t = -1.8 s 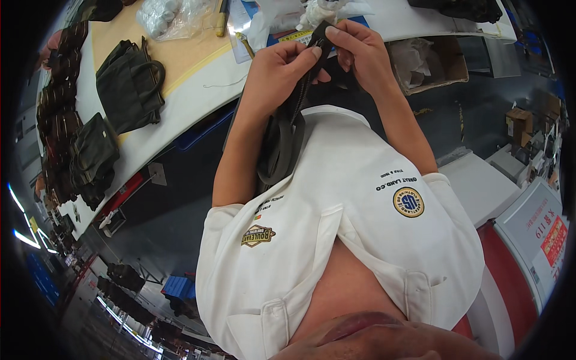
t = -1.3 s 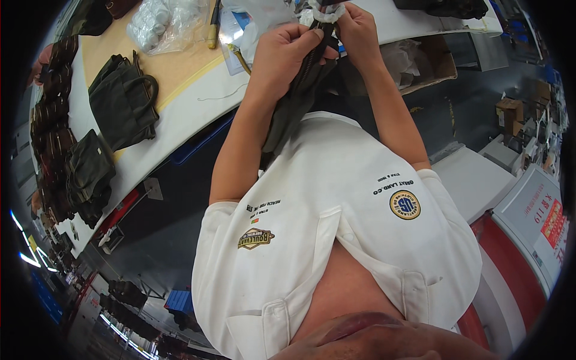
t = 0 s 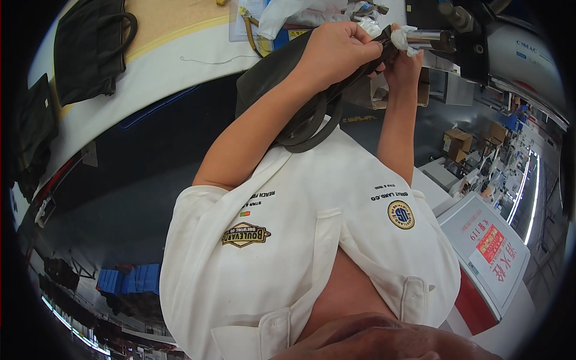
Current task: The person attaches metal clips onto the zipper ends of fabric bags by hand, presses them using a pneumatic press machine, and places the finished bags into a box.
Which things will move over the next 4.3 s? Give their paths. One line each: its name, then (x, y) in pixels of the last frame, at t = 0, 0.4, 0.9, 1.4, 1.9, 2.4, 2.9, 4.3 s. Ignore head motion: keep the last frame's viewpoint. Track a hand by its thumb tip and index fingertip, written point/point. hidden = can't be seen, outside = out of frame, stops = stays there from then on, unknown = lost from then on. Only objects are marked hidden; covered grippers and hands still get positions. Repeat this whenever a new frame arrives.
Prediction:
dark olive fabric bag: (292, 90) (295, 90) (296, 91) (306, 90) (341, 78) (361, 81) (354, 73) (355, 79)
left hand: (379, 49)/(371, 50) (379, 49)/(374, 54) (382, 45)/(376, 50) (378, 45)/(372, 47) (379, 114)/(384, 99) (373, 117)/(390, 111) (370, 102)/(363, 89) (367, 113)/(380, 108)
right hand: (397, 31)/(391, 28) (395, 30)/(390, 24) (392, 32)/(388, 27) (392, 31)/(385, 28) (417, 88)/(402, 90) (416, 99)/(396, 95) (370, 116)/(395, 100) (390, 114)/(406, 119)

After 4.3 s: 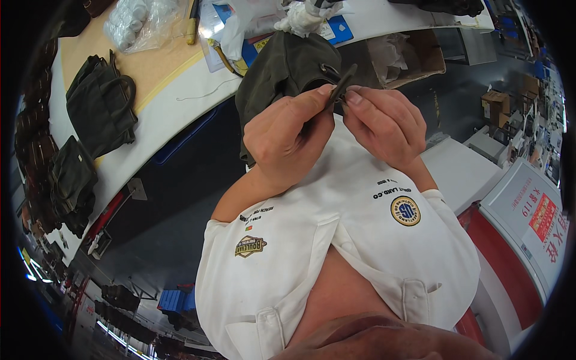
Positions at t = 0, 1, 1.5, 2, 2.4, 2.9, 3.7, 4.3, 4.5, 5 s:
dark olive fabric bag: (284, 74) (281, 105) (275, 101) (281, 98) (281, 99) (281, 99) (267, 95) (269, 93) (283, 94) (344, 119)
left hand: (323, 102)/(324, 92) (304, 63)/(308, 67) (308, 33)/(306, 44) (312, 24)/(312, 34) (314, 26)/(315, 33) (313, 25)/(316, 30) (301, 126)/(291, 119) (301, 126)/(291, 118) (298, 118)/(301, 107) (330, 123)/(336, 119)
right hand: (348, 94)/(355, 94) (324, 62)/(329, 52) (331, 9)/(328, 19) (343, 9)/(342, 22) (344, 9)/(350, 24) outside/(341, 15) (322, 91)/(317, 88) (319, 90)/(315, 84) (326, 97)/(320, 89) (355, 88)/(351, 86)

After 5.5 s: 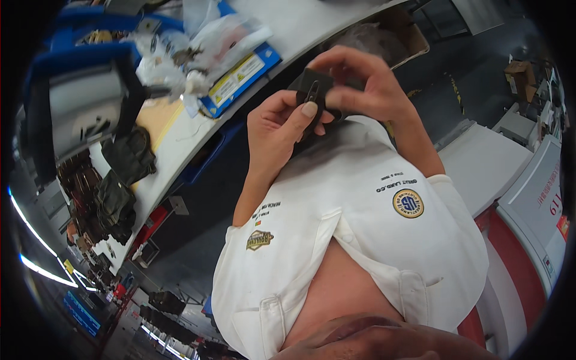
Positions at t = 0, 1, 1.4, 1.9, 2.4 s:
dark olive fabric bag: (320, 103) (459, 60) (416, 18) outside outside
dark olive fabric bag: hidden outside outside (273, 10) (307, 22)
left hand: (315, 107)/(316, 103) outside outside outside outside
right hand: (327, 102)/(318, 70) (472, 63)/(476, 62) (441, 18)/(443, 21) outside outside

